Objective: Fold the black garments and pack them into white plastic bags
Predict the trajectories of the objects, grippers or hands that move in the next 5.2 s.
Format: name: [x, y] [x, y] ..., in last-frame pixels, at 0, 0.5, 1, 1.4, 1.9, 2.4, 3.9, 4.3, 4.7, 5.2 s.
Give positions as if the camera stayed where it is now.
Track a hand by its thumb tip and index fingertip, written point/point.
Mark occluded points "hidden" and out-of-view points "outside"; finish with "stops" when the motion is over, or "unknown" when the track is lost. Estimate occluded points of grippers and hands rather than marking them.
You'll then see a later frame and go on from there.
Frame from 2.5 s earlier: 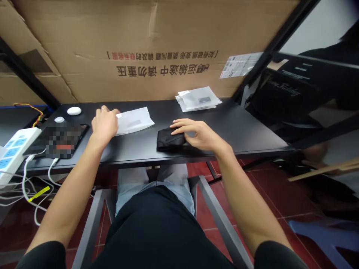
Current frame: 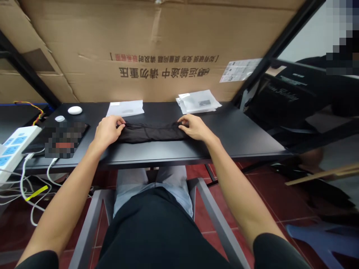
black garment: [151, 132] [154, 139] [155, 142] [156, 140] [153, 141] [154, 147] stops
white plastic bag: [199, 101] [199, 101] [199, 101] [199, 101] [199, 101] [198, 100] [153, 121] [156, 128] stops
left hand: [123, 124]/[125, 124] [117, 144]/[118, 144] [140, 135]/[144, 127] [139, 124]/[144, 121] [147, 142]/[145, 129] [147, 144]/[144, 129] [154, 127]/[160, 115] [149, 134]/[151, 136] [165, 138]/[166, 136] [175, 132]/[176, 135]
right hand: [180, 125]/[178, 122] [193, 139]/[199, 137] [178, 135]/[173, 128] [177, 115]/[176, 115] [164, 153]/[161, 132] [197, 116]/[199, 98] [163, 121]/[158, 121] [176, 137]/[171, 138] [182, 134]/[178, 135] [184, 134]/[179, 135]

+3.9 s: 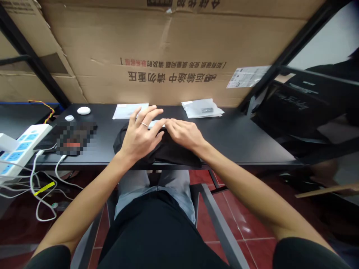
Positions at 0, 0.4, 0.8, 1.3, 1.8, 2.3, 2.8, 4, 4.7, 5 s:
white plastic bag: [159, 124] [161, 131] [162, 131] [159, 133] [166, 133] [167, 134] [164, 134] [131, 109] stops
black garment: hidden hidden hidden hidden hidden [167, 139] [160, 142] [175, 136] [186, 137] [180, 134]
left hand: [160, 130]/[166, 118] [155, 136]/[157, 139] [170, 141]/[172, 139] [181, 136]/[181, 139] [141, 141]/[141, 146] [155, 134]/[154, 136] [153, 132]/[144, 137] [120, 105]/[114, 100] [186, 143]/[184, 134] [176, 132]/[179, 124]
right hand: [169, 125]/[164, 124] [181, 141]/[176, 142] [187, 138]/[183, 139] [190, 138]/[184, 139] [191, 138]/[190, 140] [187, 142]/[186, 136] [166, 143]/[161, 133] [190, 133]/[179, 131] [196, 132]/[189, 132] [187, 137]/[186, 138]

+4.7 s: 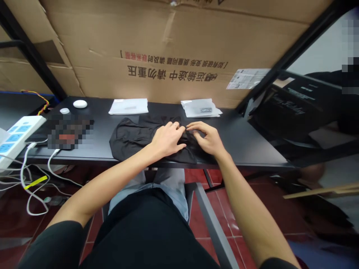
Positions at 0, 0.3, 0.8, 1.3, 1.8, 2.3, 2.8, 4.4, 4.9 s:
black garment: [184, 135] [178, 132] [167, 132] [152, 129] [156, 129] [156, 131] [158, 140] [160, 148] [160, 148]
white plastic bag: [200, 108] [200, 108] [200, 108] [200, 108] [200, 108] [200, 108] [200, 108] [198, 107] [180, 105]
left hand: [183, 142]/[182, 132] [174, 130]/[177, 122] [159, 137]/[153, 128] [123, 127]/[121, 120] [129, 124]/[131, 122] [127, 125]/[129, 123] [131, 140]/[133, 138] [144, 143]/[143, 130] [142, 134]/[137, 110]
right hand: [194, 131]/[187, 130] [185, 136]/[184, 137] [183, 137]/[182, 139] [182, 138]/[183, 139] [183, 128]/[180, 124] [183, 127]/[181, 121] [193, 144]/[190, 145] [206, 115]/[199, 107] [193, 114]/[190, 107]

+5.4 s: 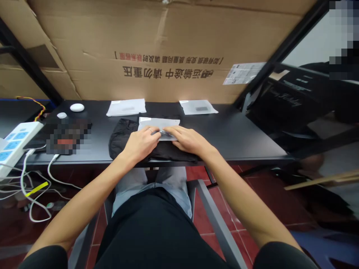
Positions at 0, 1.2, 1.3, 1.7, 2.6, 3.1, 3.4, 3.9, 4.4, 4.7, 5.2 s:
white plastic bag: [159, 128] [162, 128] [163, 128] [166, 128] [161, 127] [154, 109] [130, 101] [135, 106] [127, 107] stops
black garment: hidden hidden hidden hidden [155, 138] [158, 128] [170, 130] [175, 128] [183, 132] [172, 128] [162, 130]
left hand: [156, 137]/[159, 139] [142, 138]/[140, 138] [147, 139]/[145, 135] [158, 134]/[156, 133] [150, 125]/[140, 136] [137, 111]/[135, 112] [116, 102]/[116, 101] [138, 105]/[136, 103] [179, 132]/[182, 127] [162, 126]/[171, 115] [158, 136]/[153, 127]
right hand: [175, 139]/[163, 130] [185, 132]/[184, 134] [185, 131]/[184, 133] [185, 132]/[182, 133] [166, 135]/[160, 133] [174, 131]/[157, 129] [184, 132]/[170, 129] [187, 127]/[179, 123] [191, 128]/[189, 127] [183, 134]/[181, 136] [181, 135]/[181, 137]

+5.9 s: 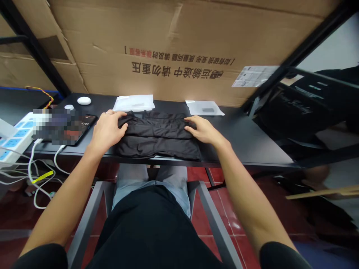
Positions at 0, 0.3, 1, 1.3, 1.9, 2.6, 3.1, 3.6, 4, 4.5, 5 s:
black garment: [156, 125] [157, 126] [163, 132] [163, 134] [164, 135] stops
white plastic bag: [205, 108] [205, 108] [205, 108] [205, 108] [205, 108] [205, 108] [202, 109] [206, 108] [171, 116] [166, 124] [164, 124]
left hand: [127, 125]/[126, 115] [125, 122]/[127, 120] [139, 131]/[141, 128] [146, 129]/[149, 128] [160, 126]/[159, 116] [161, 135]/[158, 122] [161, 135]/[159, 122] [161, 134]/[159, 116] [161, 126]/[168, 117] [179, 137]/[180, 134] [184, 131]/[185, 133]
right hand: [186, 127]/[184, 122] [191, 120]/[190, 120] [193, 136]/[190, 133] [186, 132]/[183, 132] [178, 126]/[175, 116] [196, 112]/[204, 99] [200, 117]/[210, 113] [220, 114]/[218, 111] [189, 123]/[183, 118] [190, 135]/[184, 135] [191, 134]/[187, 136]

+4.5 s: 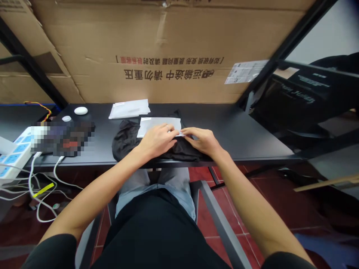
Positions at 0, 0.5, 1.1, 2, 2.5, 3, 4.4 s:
white plastic bag: [160, 127] [157, 127] [160, 127] [163, 126] [155, 114] [133, 108] [132, 109]
black garment: hidden hidden hidden [159, 136] [158, 130] [181, 128] [167, 128]
left hand: [174, 139]/[175, 135] [178, 133]/[180, 134] [143, 135]/[141, 135] [154, 122]/[146, 123] [144, 114]/[139, 115] [122, 106]/[115, 102] [151, 132]/[150, 116]
right hand: [185, 136]/[180, 136] [186, 135]/[182, 137] [187, 132]/[186, 134] [166, 134]/[162, 131] [170, 134]/[157, 132] [192, 125]/[183, 123] [183, 136]/[182, 131]

